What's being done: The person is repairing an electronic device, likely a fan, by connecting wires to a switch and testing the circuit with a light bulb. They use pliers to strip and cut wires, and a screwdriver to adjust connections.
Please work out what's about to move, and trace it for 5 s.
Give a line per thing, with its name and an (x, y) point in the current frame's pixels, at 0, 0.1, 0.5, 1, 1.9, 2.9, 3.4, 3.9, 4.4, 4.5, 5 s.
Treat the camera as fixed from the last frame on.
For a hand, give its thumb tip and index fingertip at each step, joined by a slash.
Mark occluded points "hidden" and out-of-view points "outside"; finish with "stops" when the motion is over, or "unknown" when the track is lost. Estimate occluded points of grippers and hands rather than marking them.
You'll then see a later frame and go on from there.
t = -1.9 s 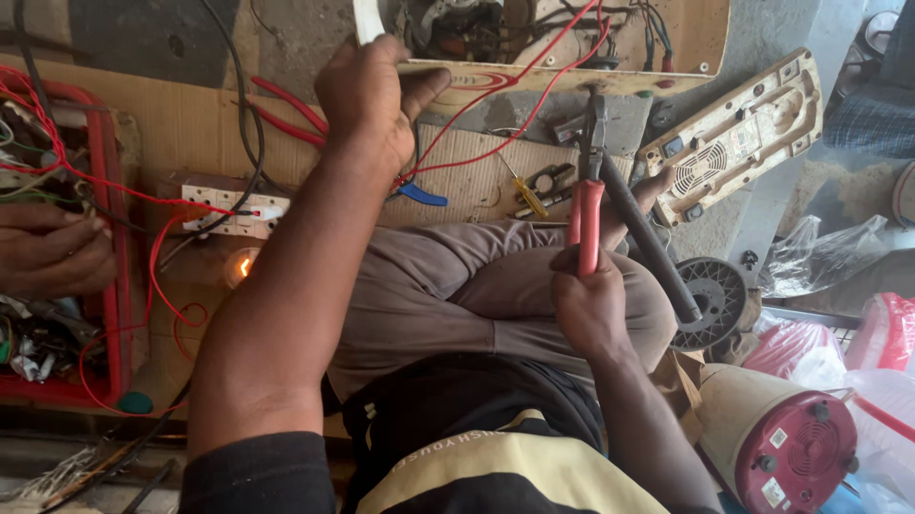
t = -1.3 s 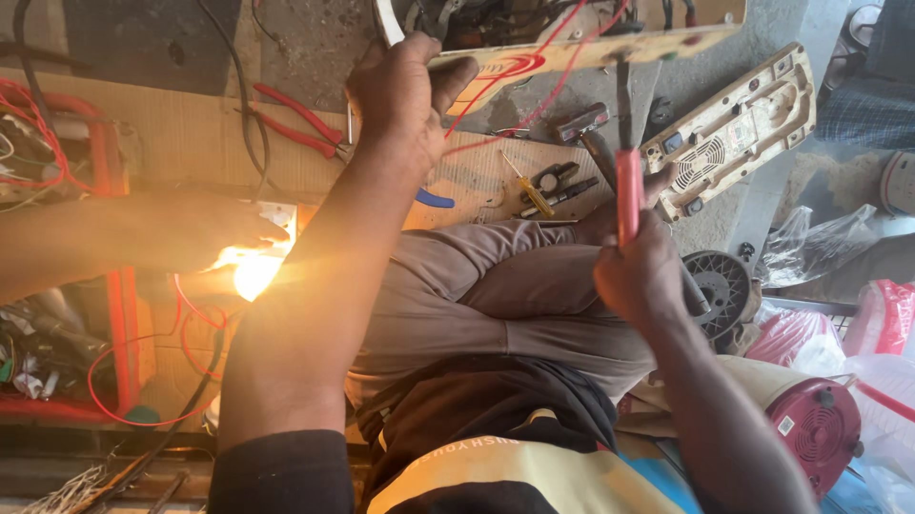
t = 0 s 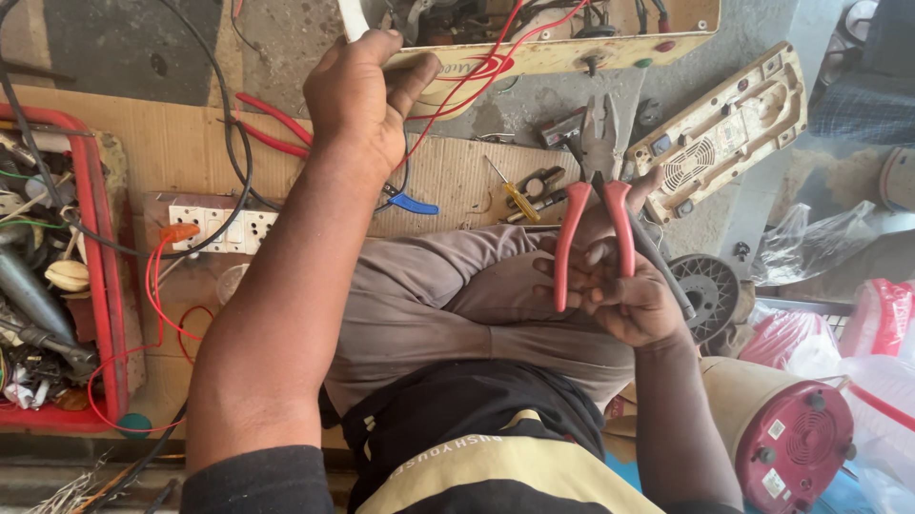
red-handled combination pliers: (596, 188) (589, 185) (583, 173) (562, 217) (553, 227) (559, 226) (570, 220) (580, 220) stops
cream appliance housing with motor: (532, 26) (532, 25) (526, 25) (515, 42) (516, 57) stops
orange plug with red test leads: (179, 233) (179, 233) (179, 233) (179, 233) (179, 233) (179, 233) (179, 233) (175, 238) (171, 244) (196, 226) (251, 227)
left hand: (390, 25)/(391, 19) (389, 27)/(389, 23) (383, 36)/(383, 32) (378, 106)/(376, 87) (384, 128)/(380, 108) (391, 126)/(388, 102) (399, 103)/(400, 97) (187, 156)/(166, 158) (194, 210)/(168, 219) (211, 211)/(187, 215) (264, 216)/(243, 210)
right hand: (604, 298)/(594, 255) (596, 297)/(585, 251) (590, 281)/(574, 241) (571, 326)/(560, 295) (539, 319)/(539, 302) (549, 319)/(549, 304) (558, 311)/(554, 295) (576, 316)/(573, 301) (576, 322)/(574, 308) stops

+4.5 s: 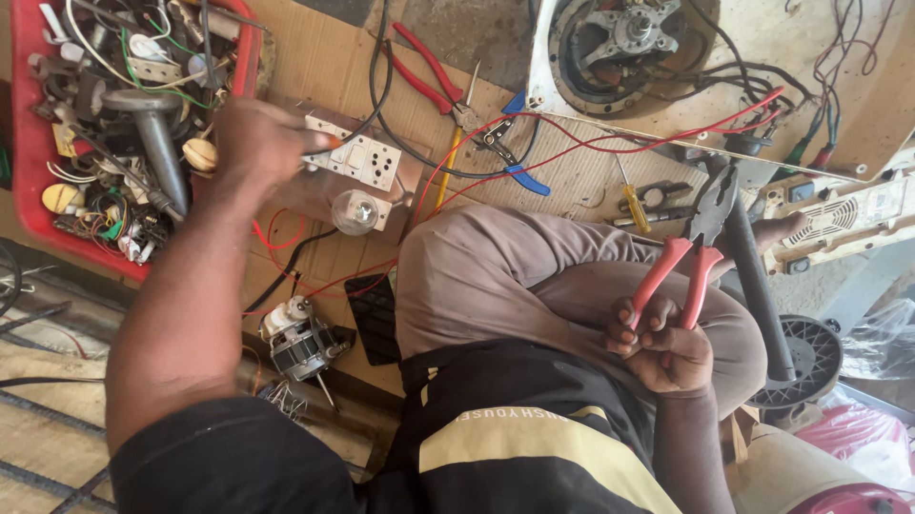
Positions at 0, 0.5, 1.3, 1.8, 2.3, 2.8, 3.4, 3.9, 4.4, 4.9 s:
red-handled combination pliers: (695, 248) (692, 248) (687, 247) (668, 243) (669, 239) (669, 233) (669, 232) (668, 232) (682, 238) (681, 237)
orange plug with red test leads: (327, 141) (372, 157) (368, 165) (376, 165) stops
left hand: (341, 131)/(319, 128) (383, 150)/(365, 139) (382, 161)/(363, 146) (534, 68)/(539, 69) (526, 71)/(535, 63) (529, 67)/(534, 55) (530, 66)/(541, 63) (530, 65)/(545, 76) (530, 62)/(545, 72) (529, 53)/(548, 53)
right hand: (655, 346)/(660, 331) (652, 345)/(657, 330) (647, 345)/(648, 329) (621, 334)/(628, 318) (622, 326)/(627, 310) (619, 319)/(625, 304) (618, 319)/(625, 303) (616, 318)/(624, 302) (650, 340)/(651, 319) (645, 338)/(645, 316)

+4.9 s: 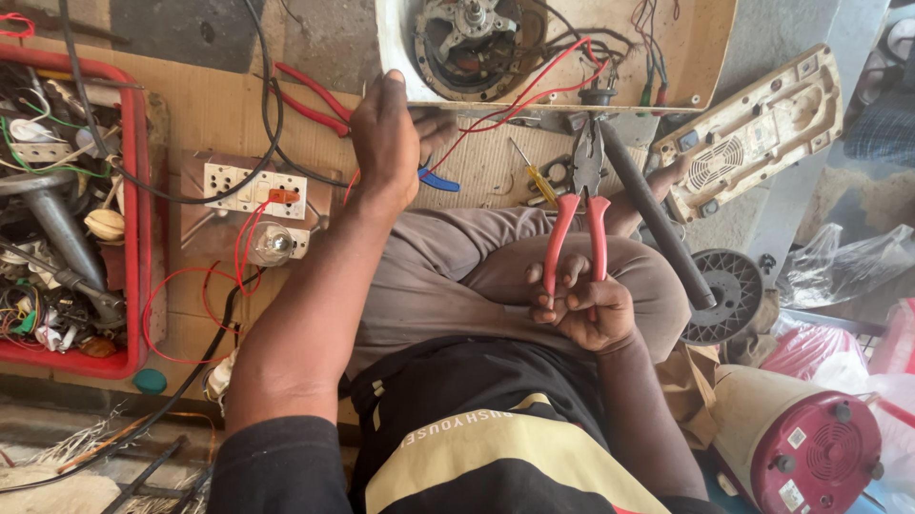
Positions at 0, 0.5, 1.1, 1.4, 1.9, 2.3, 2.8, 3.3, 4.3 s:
red-handled combination pliers: (583, 200) (616, 173) (649, 163) (647, 154) (676, 128) (668, 123) (666, 120) stops
cream appliance housing with motor: (552, 29) (574, 21) (580, 33) (576, 35) (558, 27) (552, 26) stops
left hand: (392, 60)/(416, 59) outside outside outside outside outside outside outside outside
right hand: (577, 302)/(571, 281) (592, 249)/(585, 228) (621, 234)/(644, 189) (626, 229)/(649, 182) (669, 215)/(677, 164) (658, 211)/(658, 205) (656, 216)/(638, 204) (646, 210)/(638, 209) (640, 212)/(635, 212)

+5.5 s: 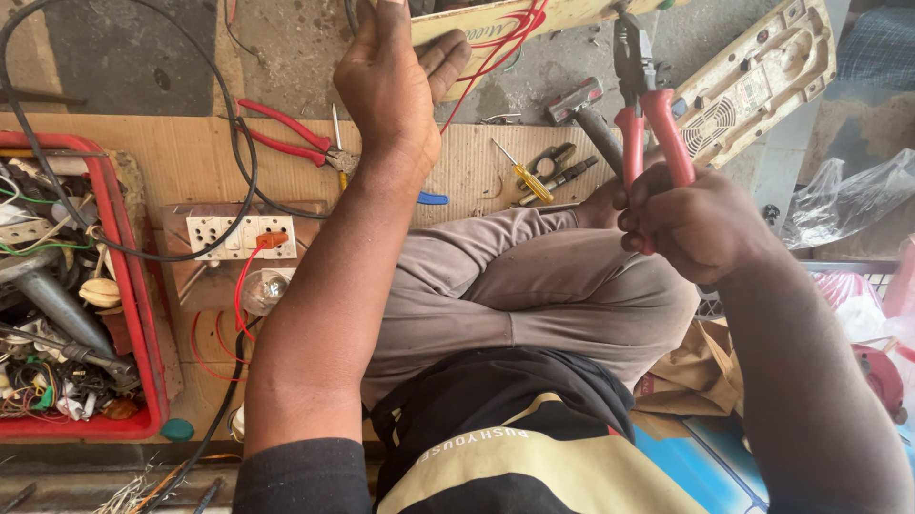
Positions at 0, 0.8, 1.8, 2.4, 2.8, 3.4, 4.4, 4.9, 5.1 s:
red-handled combination pliers: (642, 109) (623, 124) (591, 161) (578, 178) (581, 180) (582, 177) (581, 188) (588, 187) (590, 188)
cream appliance housing with motor: (515, 14) (524, 20) (529, 26) (523, 35) (530, 37) (525, 32) (520, 32) (519, 20) (519, 20)
left hand: outside (357, 3)/outside (327, 28)/(348, 23) (314, 39)/(335, 35) (321, 39)/(344, 36) (334, 47)/(342, 37) (367, 96)/(378, 79) (235, 186)/(228, 182) (300, 225)/(265, 217)
right hand: (644, 217)/(631, 202) (626, 238)/(626, 225) (582, 271)/(579, 252) (588, 292)/(590, 273) (588, 291)/(593, 272) (575, 288)/(577, 264) (562, 278)/(559, 261) (574, 276)/(572, 254) (572, 272)/(569, 254)

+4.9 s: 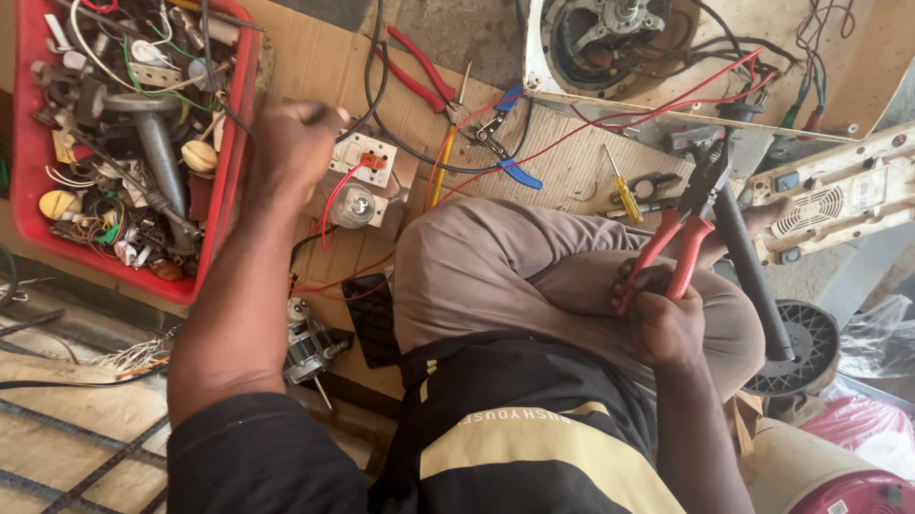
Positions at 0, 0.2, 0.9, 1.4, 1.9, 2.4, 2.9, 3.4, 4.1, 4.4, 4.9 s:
red-handled combination pliers: (685, 220) (684, 222) (683, 221) (652, 364) (630, 353) (624, 354) (625, 361) (624, 364) (653, 383) stops
cream appliance housing with motor: (701, 40) (701, 40) (701, 40) (698, 8) (627, 81) outside (582, 149) (563, 187) (594, 198) stops
orange plug with red test leads: (373, 161) (367, 164) (484, 147) (572, 134) (566, 130) (447, 11) (489, 147) (454, 194) (488, 207) (501, 194) (512, 196)
left hand: (362, 99)/(354, 95) (398, 160)/(368, 142) (503, 287)/(497, 254) (740, 99)/(707, 103) (573, 138)/(575, 129) (485, 59)/(502, 66) (491, 169)/(503, 172) (489, 216)/(486, 222) (533, 268)/(537, 250) (520, 250)/(553, 218) (563, 274)/(596, 245)
right hand: (633, 302)/(640, 280) (631, 298)/(635, 280) (643, 299)/(631, 277) (663, 446)/(654, 427) (638, 418)/(625, 379) (636, 402)/(631, 397) (636, 403)/(634, 411) (639, 414)/(636, 421) (611, 293)/(607, 268) (547, 259)/(553, 252) (547, 258)/(538, 266)

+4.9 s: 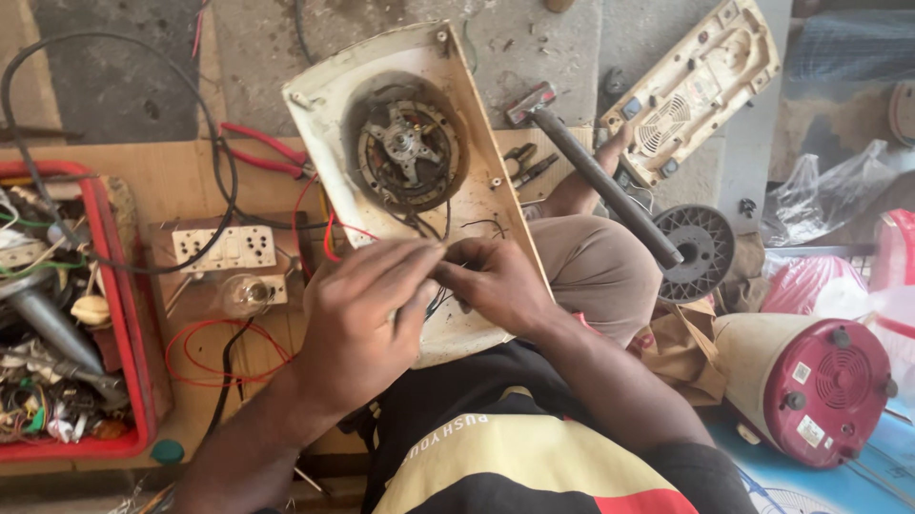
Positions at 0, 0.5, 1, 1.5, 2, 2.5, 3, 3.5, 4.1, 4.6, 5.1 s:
orange plug with red test leads: (346, 233) (358, 231) (353, 233) (350, 229) (346, 229) (355, 220) (363, 211) (359, 235) (407, 256) (382, 265) (397, 280)
left hand: (422, 280)/(432, 245) (481, 232)/(490, 199) (474, 213)/(478, 206) (470, 215)/(471, 214) (467, 229)/(468, 223) (411, 178)/(416, 176) (371, 222)/(362, 206) (360, 247)/(353, 236) (397, 262)/(391, 247) (384, 274)/(365, 259) (399, 292)/(381, 272)
right hand: (434, 267)/(435, 277) (505, 215)/(502, 215) (502, 220)/(491, 211) (483, 233)/(481, 223) (484, 233)/(479, 237) (491, 245)/(487, 242) (612, 175)/(620, 164) (519, 250)/(512, 241) (426, 271)/(418, 249) (436, 275)/(432, 259) (435, 268)/(436, 261)

